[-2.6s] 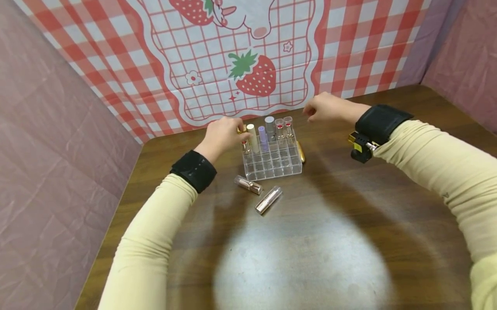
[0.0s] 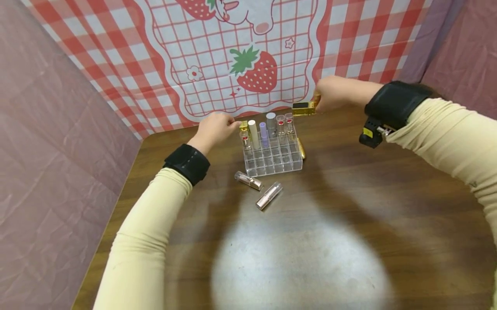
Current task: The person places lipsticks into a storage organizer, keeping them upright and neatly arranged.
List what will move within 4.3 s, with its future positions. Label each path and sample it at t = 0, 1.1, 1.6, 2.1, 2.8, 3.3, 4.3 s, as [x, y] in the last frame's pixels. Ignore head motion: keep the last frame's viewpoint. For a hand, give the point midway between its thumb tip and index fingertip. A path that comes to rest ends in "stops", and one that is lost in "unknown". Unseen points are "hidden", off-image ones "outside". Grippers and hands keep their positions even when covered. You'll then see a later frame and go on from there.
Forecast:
square gold and black lipstick: [304, 108] [244, 114] [244, 115] [249, 118] [253, 135] stops
left hand: [240, 128] [250, 121] [250, 119] [255, 111] [266, 128] [263, 130] [260, 129]
right hand: [324, 109] [268, 115] [266, 118] [280, 112] [281, 111] [283, 113] [284, 115]

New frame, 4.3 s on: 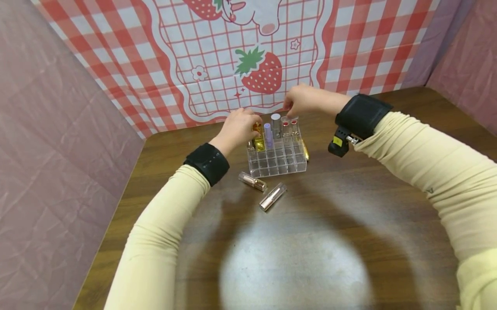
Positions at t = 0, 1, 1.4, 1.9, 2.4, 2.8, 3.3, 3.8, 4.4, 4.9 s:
slim rounded gold lipstick: [306, 152] [306, 152] [306, 152] [306, 152] [306, 149] [310, 147] [316, 134] [301, 122] [271, 133] [269, 139]
left hand: [265, 129] [263, 133] [265, 129] [242, 121] [236, 128] [237, 127] [236, 128] [236, 133] [237, 136] [236, 138]
right hand: [290, 115] [296, 116] [310, 123] [316, 145] [313, 153] [320, 151] [320, 127] [304, 114] [273, 127] [271, 130]

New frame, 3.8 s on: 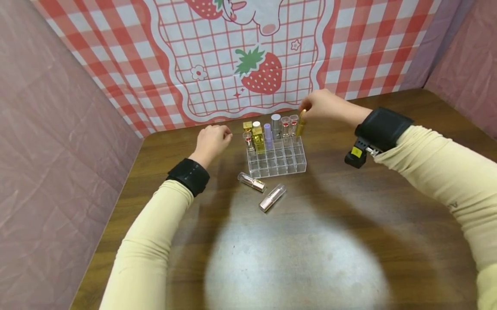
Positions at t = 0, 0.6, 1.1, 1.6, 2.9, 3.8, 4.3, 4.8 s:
slim rounded gold lipstick: [301, 123] [271, 134] [269, 140] [270, 145] stops
rose-gold lipstick with clear cap: [252, 182] [252, 182] [252, 182] [252, 182] [246, 176] [233, 116] [255, 108] [276, 126]
left hand: [235, 134] [236, 137] [235, 138] [238, 147] [243, 172] [236, 110] [261, 102] [283, 120]
right hand: [304, 115] [273, 128] [271, 131] [273, 126] [285, 123] [295, 121] [302, 119] [307, 120]

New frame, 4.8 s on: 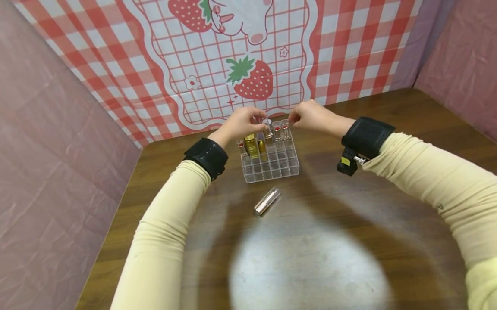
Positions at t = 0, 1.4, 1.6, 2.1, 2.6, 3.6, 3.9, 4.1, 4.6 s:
rose-gold lipstick with clear cap: [266, 130] [270, 143] stops
rose-gold lipstick with clear cap: [267, 201] [267, 201] [267, 201] [267, 201] [266, 200] [274, 173] [282, 150] [284, 138] [279, 140]
left hand: [272, 124] [270, 129] [264, 127] [240, 122] [225, 136] [226, 140] stops
right hand: [296, 123] [293, 129] [285, 141] [277, 188] [280, 194] [284, 166] [289, 143] [288, 133] [282, 128]

